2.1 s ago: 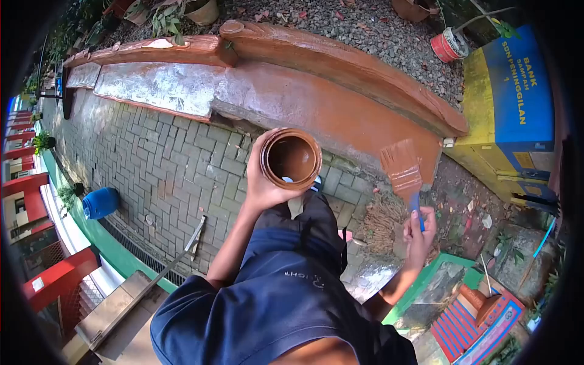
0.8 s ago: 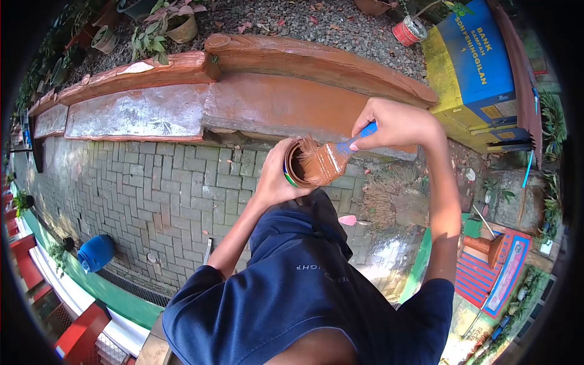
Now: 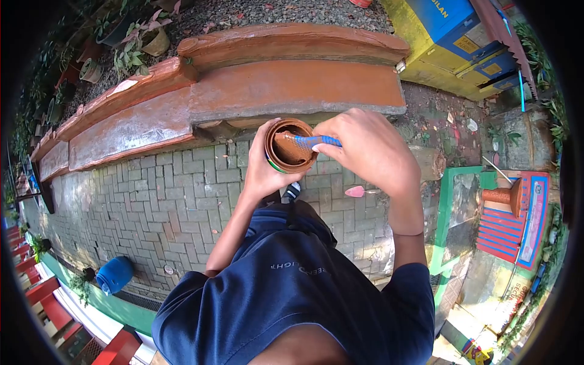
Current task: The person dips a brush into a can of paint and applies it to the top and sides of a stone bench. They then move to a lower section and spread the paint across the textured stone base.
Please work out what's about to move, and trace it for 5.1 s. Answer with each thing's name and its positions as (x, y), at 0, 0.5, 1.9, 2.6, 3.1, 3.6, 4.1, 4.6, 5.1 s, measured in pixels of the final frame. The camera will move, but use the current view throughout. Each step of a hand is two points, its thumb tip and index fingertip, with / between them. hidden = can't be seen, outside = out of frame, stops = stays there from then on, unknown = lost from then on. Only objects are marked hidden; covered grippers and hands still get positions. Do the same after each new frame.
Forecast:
open can of brown paint: (291, 147) (268, 152) (244, 141) (214, 116) (183, 76) (168, 40) (142, 56) (139, 81) (210, 47)
paintbrush with blue handle: (304, 142) (290, 146) (277, 123) (252, 85) (204, 46) (187, 12) (177, 18) (208, 33) (303, 23)
left hand: (307, 169)/(278, 120) (285, 176)/(257, 124) (264, 164)/(233, 113) (235, 135)/(205, 91) (204, 77)/(173, 59) (187, 36)/(156, 33) (153, 56)/(133, 56) (149, 80)/(130, 80) (224, 50)/(197, 43)
right hand: (323, 151)/(323, 138) (323, 154)/(329, 139) (311, 132)/(322, 115) (282, 95)/(291, 85) (220, 39)/(226, 40) (200, 3)/(203, 5) (185, 13)/(188, 15) (211, 28)/(218, 26) (309, 21)/(315, 21)

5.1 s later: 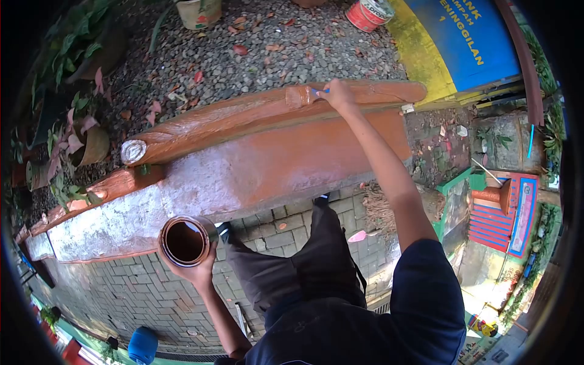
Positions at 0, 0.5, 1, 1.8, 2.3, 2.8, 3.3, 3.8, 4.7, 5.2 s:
open can of brown paint: (187, 241) (331, 175) (286, 195) (325, 187) (320, 197) (332, 189) (342, 183) (353, 169) (346, 220) (342, 286)
paintbrush with blue handle: (307, 95) (429, 74) hidden hidden (390, 73) (418, 78) (386, 69) (394, 80) (442, 183) (400, 319)
left hand: (213, 243)/(160, 235) (349, 182)/(298, 174) (306, 199)/(252, 191) (340, 191)/(298, 185) (337, 200)/(290, 197) unknown
right hand: (317, 93)/(324, 90) (432, 76)/(434, 75) (375, 68)/(373, 67) (402, 69)/(399, 67) (397, 68)/(400, 70) (417, 72)/(415, 67) (393, 62)/(394, 63) (392, 69)/(388, 64) (474, 161)/(464, 154) (428, 315)/(428, 283)

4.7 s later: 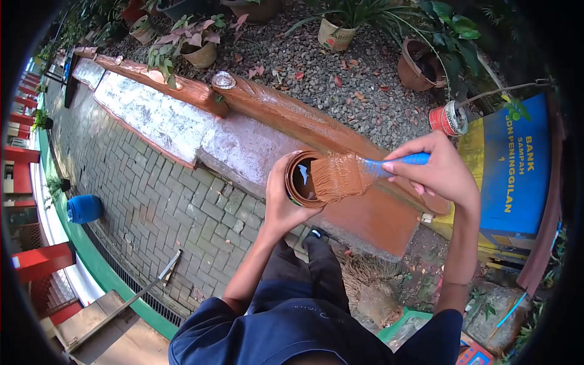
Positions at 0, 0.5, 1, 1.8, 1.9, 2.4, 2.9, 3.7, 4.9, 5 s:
open can of brown paint: (306, 180) (272, 201) (230, 143) (161, 128) (161, 132) (187, 141) (246, 171) (153, 151) (153, 146) (153, 144)
paintbrush with blue handle: (363, 171) (284, 198) (268, 99) (272, 80) (275, 88) (348, 121) (287, 97) (194, 74) (229, 76) (241, 81)
left hand: (325, 199)/(296, 155) (294, 222)/(258, 172) (261, 156)/(213, 121) (177, 135)/(150, 119) (177, 140)/(149, 124) (202, 151)/(176, 129) (259, 180)/(228, 156) (166, 156)/(144, 144) (164, 150)/(145, 140) (163, 148)/(144, 138)
right hand: (391, 169)/(391, 170) (298, 196)/(313, 186) (294, 78)/(301, 81) (280, 76)/(282, 79) (283, 84)/(286, 86) (356, 119)/(359, 120) (415, 156)/(418, 159) (199, 64)/(201, 62) (244, 78)/(239, 76) (256, 84)/(249, 81)

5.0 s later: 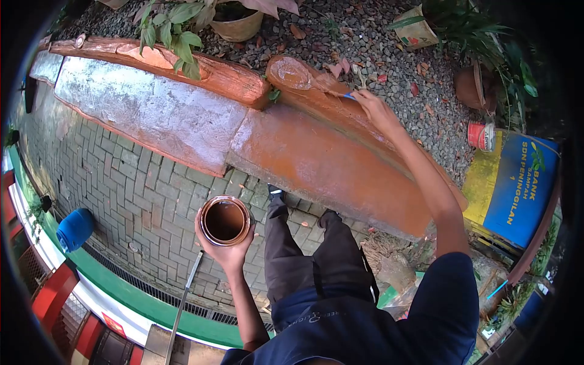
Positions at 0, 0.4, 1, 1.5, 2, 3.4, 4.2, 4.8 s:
open can of brown paint: (224, 221) (237, 204) (251, 203) (244, 212) (244, 224) (404, 240) (436, 243) (437, 242)
paintbrush with blue handle: (336, 89) (316, 60) (317, 51) (309, 70) (321, 86) (433, 161) (472, 203) (469, 204)
left hand: (252, 227)/(199, 210) (261, 211)/(213, 192) (273, 211)/(229, 192) (267, 217)/(223, 203) (268, 229)/(222, 214) (409, 246)/(397, 230) (438, 249)/(434, 235) (437, 248)/(438, 234)
right hand: (364, 103)/(352, 93) (342, 72)/(330, 61) (342, 69)/(330, 56) (339, 72)/(325, 66) (345, 95)/(335, 87) (441, 171)/(437, 163) (480, 208)/(477, 204) (474, 213)/(472, 207)

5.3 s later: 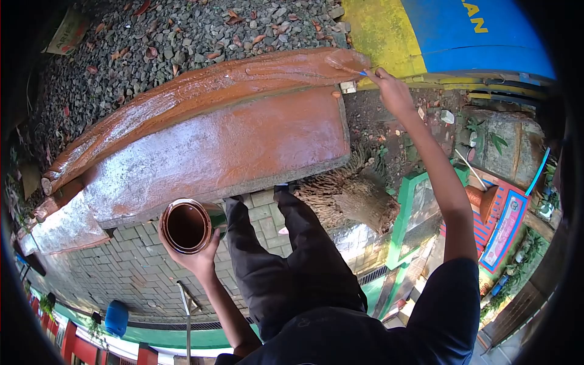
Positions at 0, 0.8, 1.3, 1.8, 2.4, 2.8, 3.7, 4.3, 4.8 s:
open can of brown paint: (188, 225) (201, 222) (198, 226) (167, 247) (101, 312) (93, 333) outside outside outside
paintbrush with blue handle: (351, 69) (331, 84) (292, 84) (216, 90) (114, 193) outside outside hidden hidden
left hand: (216, 230)/(162, 218) (229, 227)/(177, 211) (226, 232)/(171, 216) (193, 252)/(145, 235) (121, 316)/(83, 303) (117, 339)/(71, 324) outside outside/(106, 363) outside/(102, 356)
right hand: (384, 90)/(366, 69) (351, 120)/(346, 95) (307, 126)/(304, 96) (208, 134)/(217, 105) (129, 213)/(134, 197) unknown

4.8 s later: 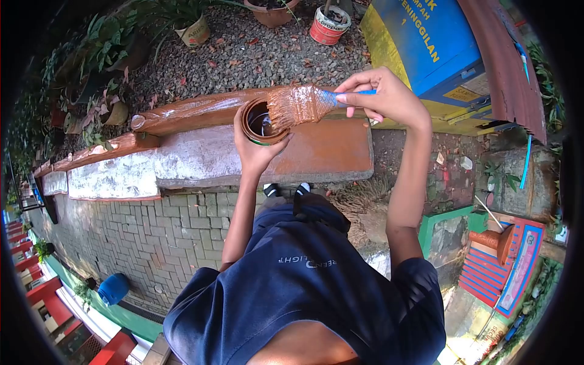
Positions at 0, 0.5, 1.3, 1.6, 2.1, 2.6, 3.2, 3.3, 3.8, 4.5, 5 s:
open can of brown paint: (265, 122) (242, 139) (248, 122) (270, 106) (278, 102) (278, 111) (277, 106) (278, 103) (276, 101) (261, 142) hidden
paintbrush with blue handle: (318, 102) (285, 126) (320, 90) (327, 91) (323, 97) (319, 103) (333, 88) (333, 86) (344, 73) (391, 79) (355, 78)
left hand: (292, 134)/(251, 103) (270, 148)/(230, 120) (274, 134)/(232, 105) (296, 120)/(256, 86) (304, 118)/(267, 79) (302, 124)/(268, 88) (302, 120)/(264, 88) (302, 117)/(264, 85) (300, 116)/(260, 83) (279, 153)/(240, 129) unknown
right hand: (343, 99)/(340, 97) (309, 123)/(305, 111) (346, 94)/(341, 91) (357, 94)/(351, 91) (347, 93)/(343, 93) (341, 96)/(341, 99) (362, 86)/(357, 87) (362, 83)/(357, 86) (373, 77)/(365, 78) (395, 80)/(397, 80) (355, 73)/(355, 72)

